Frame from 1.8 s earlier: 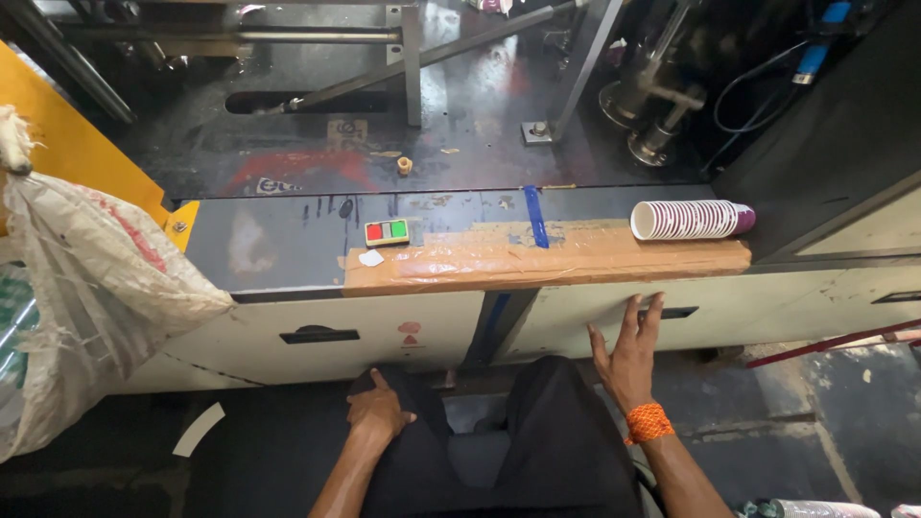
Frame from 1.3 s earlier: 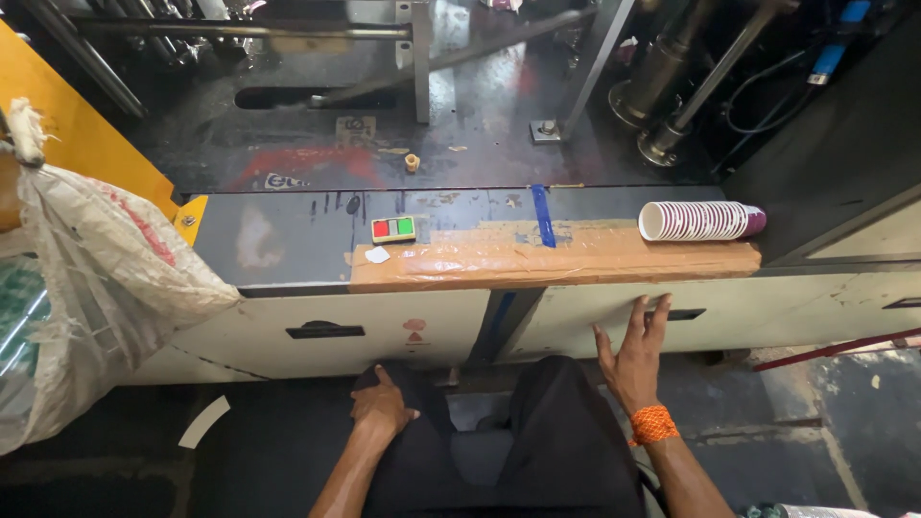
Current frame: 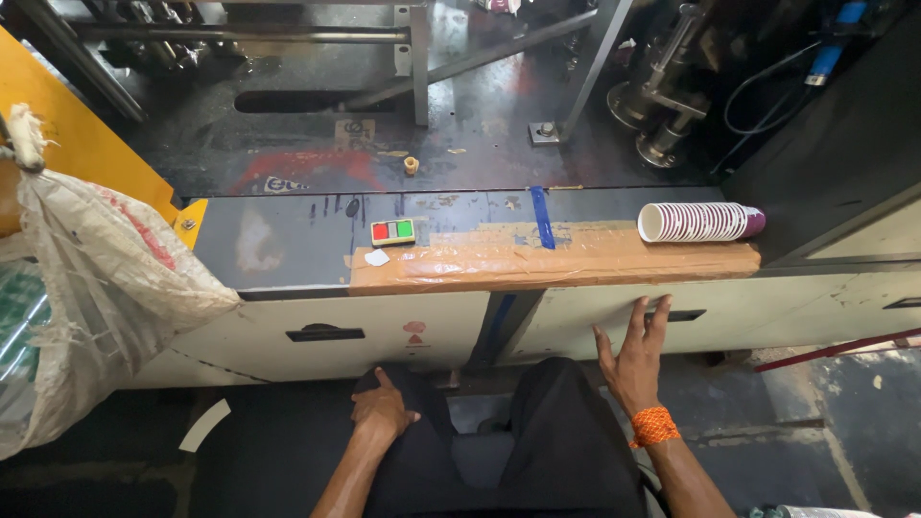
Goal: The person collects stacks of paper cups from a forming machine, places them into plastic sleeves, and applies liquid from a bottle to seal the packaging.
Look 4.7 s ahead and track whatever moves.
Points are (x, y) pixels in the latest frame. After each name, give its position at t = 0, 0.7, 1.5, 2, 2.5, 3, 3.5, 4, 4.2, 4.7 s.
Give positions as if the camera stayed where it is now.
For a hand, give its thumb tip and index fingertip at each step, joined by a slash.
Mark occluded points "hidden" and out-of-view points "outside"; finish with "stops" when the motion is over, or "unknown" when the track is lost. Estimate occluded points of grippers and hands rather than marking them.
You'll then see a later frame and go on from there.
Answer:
right hand: (596, 331)/(644, 294) (596, 331)/(644, 294) (596, 331)/(645, 295) (597, 332)/(645, 294) (597, 331)/(645, 295) (596, 332)/(645, 294) (597, 331)/(645, 295) (624, 326)/(636, 305) (673, 277)/(684, 268) outside

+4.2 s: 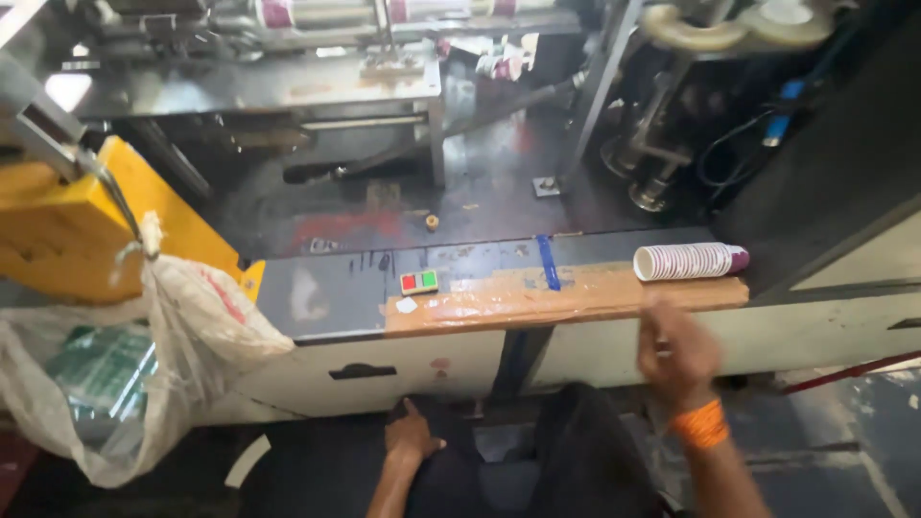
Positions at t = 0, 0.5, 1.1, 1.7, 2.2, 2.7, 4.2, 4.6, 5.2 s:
stack of purple and white paper cups: (691, 262) (691, 262) (691, 262) (691, 262) (691, 262) (707, 268) (615, 305) (582, 333) (582, 333)
stack of purple and white paper cups: hidden outside outside (506, 291) (548, 285) (566, 274) (287, 309) (305, 294) (305, 294)
right hand: (651, 307)/(657, 300) outside outside (560, 330)/(581, 269) (597, 304)/(589, 263) (661, 296)/(654, 255) (579, 314)/(563, 271) (491, 359)/(488, 351) (155, 409)/(159, 397)

